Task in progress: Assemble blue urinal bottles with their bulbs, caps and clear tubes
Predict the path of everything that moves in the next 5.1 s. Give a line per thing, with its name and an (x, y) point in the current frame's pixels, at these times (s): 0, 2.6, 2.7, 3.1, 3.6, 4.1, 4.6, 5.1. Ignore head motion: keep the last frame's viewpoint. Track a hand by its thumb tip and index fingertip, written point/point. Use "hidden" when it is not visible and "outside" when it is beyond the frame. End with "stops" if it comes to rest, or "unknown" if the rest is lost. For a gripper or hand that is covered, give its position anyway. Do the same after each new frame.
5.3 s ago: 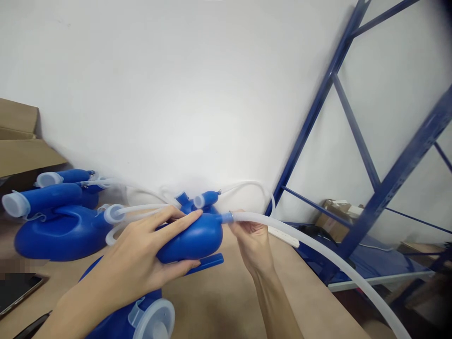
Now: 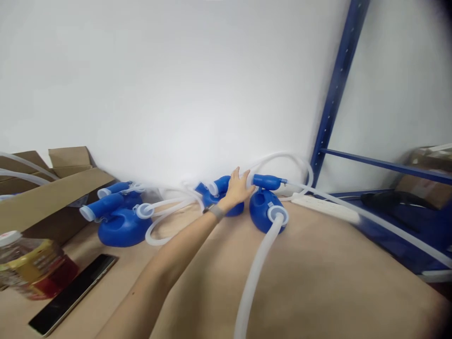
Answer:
blue urinal bottle: (124, 229) (165, 264) (163, 265) (164, 267) (160, 270) (153, 281) (153, 278) (152, 276)
blue urinal bulb with handle: (107, 204) (145, 232) (144, 231) (139, 235) (132, 240) (121, 260) (120, 246) (122, 247)
clear tube with connector cap: (169, 209) (216, 285) (216, 286) (208, 288) (203, 286) (190, 286) (177, 289) (178, 296)
translucent bulb cap: (87, 214) (140, 253) (138, 252) (131, 257) (122, 264) (112, 282) (118, 281) (115, 275)
left hand: (254, 186)/(249, 172) (192, 244)/(205, 234) (198, 242)/(207, 234) (190, 242)/(195, 245) (186, 250)/(194, 250) (160, 257)/(166, 238) (160, 259)/(160, 247) (156, 255)/(159, 245)

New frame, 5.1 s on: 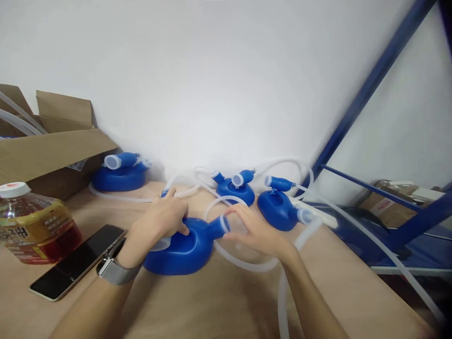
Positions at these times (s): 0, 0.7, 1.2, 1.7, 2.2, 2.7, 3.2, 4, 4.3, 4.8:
blue urinal bottle: (180, 250) (181, 249) (181, 251) (181, 254) (165, 253) (168, 260) (167, 269) (177, 267) stops
blue urinal bulb with handle: (162, 218) (163, 219) (162, 221) (160, 226) (139, 233) (144, 250) (184, 219) (214, 211) (213, 212) (217, 211)
translucent bulb cap: (160, 244) (160, 244) (160, 247) (157, 249) (127, 249) (131, 271) (181, 241) (242, 218) (243, 220) (258, 217)
white plastic ring: (223, 225) (223, 226) (226, 227) (231, 236) (235, 244) stops
white plastic ring: hidden hidden hidden hidden hidden hidden hidden (231, 219) (233, 220) (240, 216)
left hand: (185, 231)/(184, 222) (182, 232)/(185, 223) (184, 235)/(186, 224) (180, 237)/(189, 226) (161, 218)/(174, 203) (165, 233)/(178, 221) (196, 190)/(194, 192) (220, 235)/(222, 187) (223, 231)/(214, 190) (229, 226)/(216, 192)
right hand: (222, 234)/(223, 218) (223, 220)/(234, 230) (223, 221)/(235, 234) (235, 214)/(244, 231) (234, 224)/(236, 230) (185, 253)/(192, 228) (208, 230)/(206, 227) (236, 221)/(236, 201) (243, 217)/(237, 204) (252, 211)/(236, 200)

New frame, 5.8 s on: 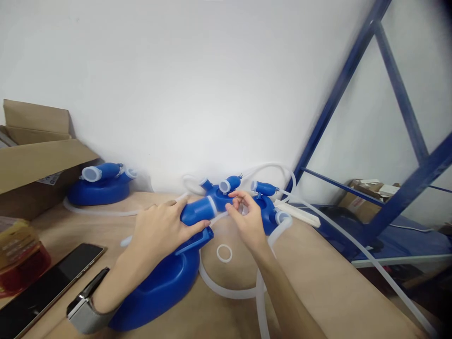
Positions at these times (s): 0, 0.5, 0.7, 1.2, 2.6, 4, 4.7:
blue urinal bulb with handle: (196, 213) (190, 210) (193, 217) (178, 220) (188, 204) (220, 221) (229, 211)
clear tube with connector cap: (230, 293) (230, 293) (230, 293) (230, 293) (230, 293) (170, 234) (180, 229)
translucent bulb cap: (227, 215) (233, 245) stops
white plastic ring: (213, 205) (207, 208) (213, 215) (247, 209) (207, 229) (221, 254) (221, 254)
left hand: (202, 220)/(180, 210) (200, 222)/(183, 203) (204, 230)/(190, 204) (185, 236)/(181, 206) (191, 211)/(181, 207) (201, 218)/(203, 227) (197, 214)/(198, 217)
right hand: (231, 202)/(232, 196) (215, 220)/(212, 211) (211, 227)/(214, 233) (248, 216)/(245, 228) (190, 236)/(193, 223) (215, 231)/(225, 204) (228, 205)/(237, 186)

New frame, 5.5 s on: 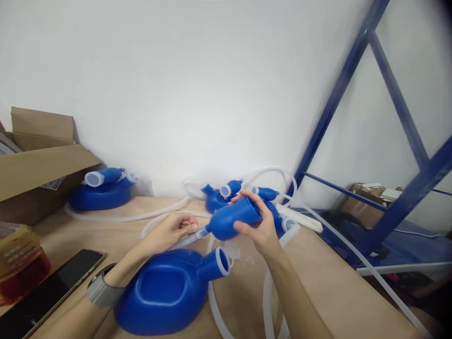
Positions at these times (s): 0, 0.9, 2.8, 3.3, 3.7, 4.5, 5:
blue urinal bottle: (162, 292) (162, 292) (166, 296) (159, 262) (152, 258) stops
blue urinal bulb with handle: (234, 218) (230, 221) (239, 277) (225, 306) (238, 287) (226, 291) (202, 224)
clear tube with connector cap: (182, 243) (158, 226) (199, 308) stops
white plastic ring: hidden hidden hidden hidden hidden (219, 240) (180, 205)
white plastic ring: (222, 261) (222, 261) (221, 259) (200, 230) (200, 226) (200, 226) hidden
left hand: (202, 226)/(195, 234) (205, 233)/(196, 244) (172, 294)/(196, 247) (181, 243)/(190, 226) (214, 259)/(224, 232) (226, 249)/(233, 230) (190, 208)/(183, 193)
right hand: (233, 223)/(240, 194) (226, 222)/(239, 197) (229, 265)/(219, 252) (209, 290)/(218, 281) (218, 274)/(214, 256) (211, 277)/(226, 204) (202, 254)/(211, 208)

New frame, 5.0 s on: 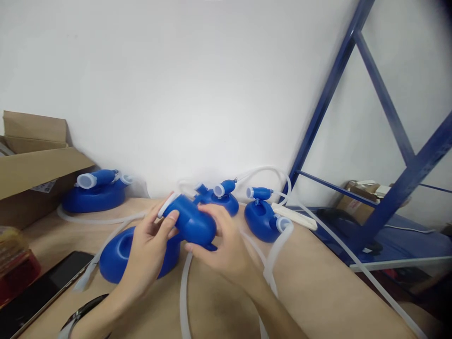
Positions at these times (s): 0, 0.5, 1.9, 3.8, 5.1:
blue urinal bottle: (131, 254) (131, 254) (142, 256) (127, 253) (127, 253)
blue urinal bulb with handle: (191, 221) (201, 230) (214, 273) (201, 260) (234, 235)
translucent bulb cap: hidden hidden (225, 246) (184, 256) (218, 206)
white plastic ring: (168, 203) (173, 218) (192, 272) (183, 259) (221, 210)
left hand: (176, 206)/(172, 191) (188, 225)/(182, 190) (173, 236)/(169, 225) (193, 234)/(206, 214) (196, 234)/(204, 228)
right hand: (187, 250)/(198, 206) (205, 250)/(201, 212) (218, 241)/(216, 242) (205, 287)/(196, 248) (232, 218)/(227, 197)

